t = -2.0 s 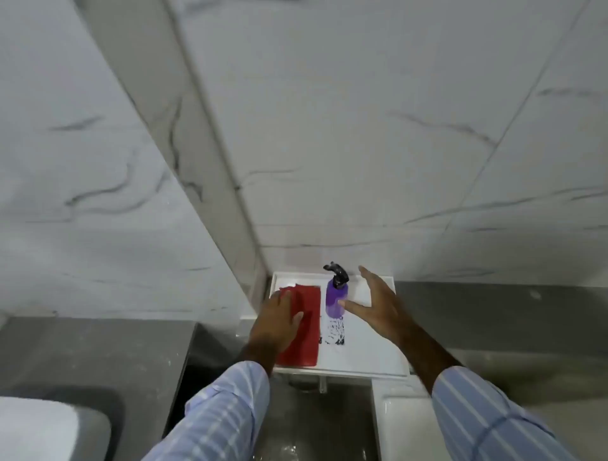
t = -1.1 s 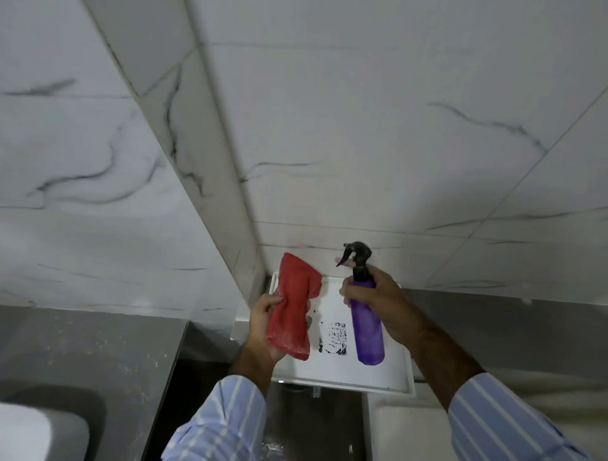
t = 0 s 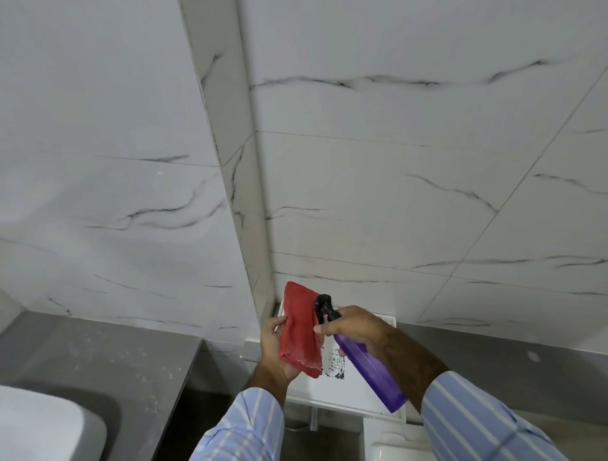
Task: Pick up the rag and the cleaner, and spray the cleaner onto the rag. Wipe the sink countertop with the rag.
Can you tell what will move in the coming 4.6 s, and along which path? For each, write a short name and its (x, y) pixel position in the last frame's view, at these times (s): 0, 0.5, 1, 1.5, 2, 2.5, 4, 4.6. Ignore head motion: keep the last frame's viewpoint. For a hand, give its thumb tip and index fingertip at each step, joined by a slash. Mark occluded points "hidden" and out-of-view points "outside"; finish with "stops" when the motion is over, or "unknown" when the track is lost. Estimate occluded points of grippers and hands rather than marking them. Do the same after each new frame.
red rag: (301, 329) (300, 330) (295, 336) (282, 356) (267, 381) (123, 370) (77, 349) (112, 343)
purple spray bottle: (364, 359) (366, 361) (351, 344) (341, 331) (343, 330) (343, 330) hidden hidden
left hand: (291, 319)/(311, 317) (289, 320)/(313, 318) (286, 327)/(309, 324) (272, 347)/(295, 347) (256, 377)/(288, 368) (104, 395)/(120, 387) outside outside
right hand: (316, 333)/(323, 333) (314, 339)/(322, 336) (333, 323)/(337, 334) (323, 322)/(333, 309) (293, 362)/(285, 372) (141, 341)/(146, 332) (52, 364)/(51, 348) (93, 355)/(100, 334)

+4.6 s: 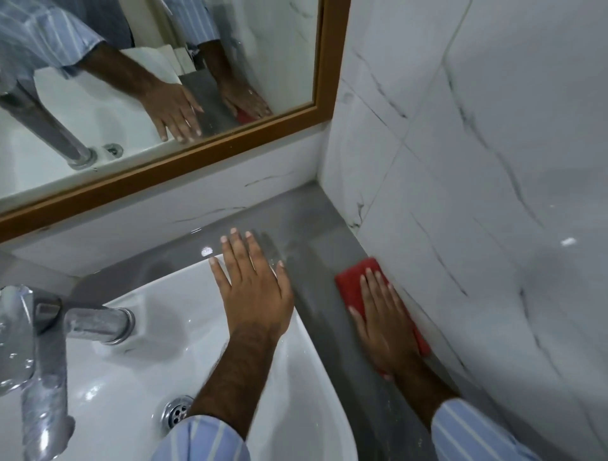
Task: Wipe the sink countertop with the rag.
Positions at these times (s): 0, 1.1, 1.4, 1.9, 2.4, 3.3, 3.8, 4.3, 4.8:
red rag: (381, 315) (396, 348) (426, 383) (414, 430) outside outside outside outside outside
left hand: (281, 261)/(247, 232) (279, 262)/(245, 236) (303, 416)/(251, 364) outside outside outside outside outside unknown
right hand: (355, 308)/(368, 281) (369, 346)/(380, 311) (395, 375)/(409, 341) (386, 414)/(412, 380) outside outside outside outside outside

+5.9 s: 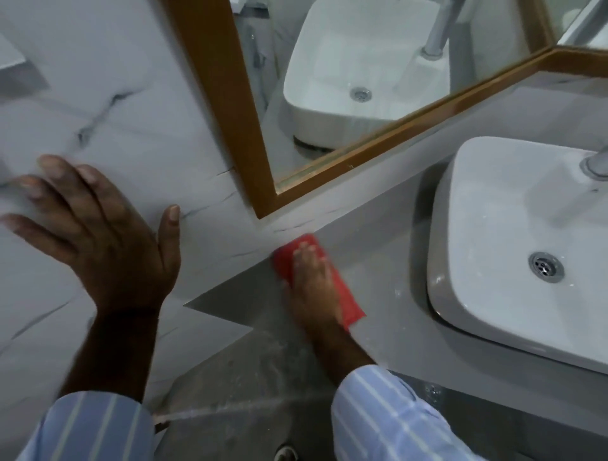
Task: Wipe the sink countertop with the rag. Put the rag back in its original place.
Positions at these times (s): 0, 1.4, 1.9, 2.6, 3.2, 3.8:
red rag: (316, 283) (328, 313) (336, 321) (489, 409) outside outside
left hand: (155, 206)/(71, 179) (167, 213)/(87, 169) (310, 311)/(289, 302) (442, 389)/(439, 372) outside outside
right hand: (289, 278)/(306, 249) (298, 332)/(297, 295) (359, 344)/(376, 323) (527, 442)/(530, 427) outside outside

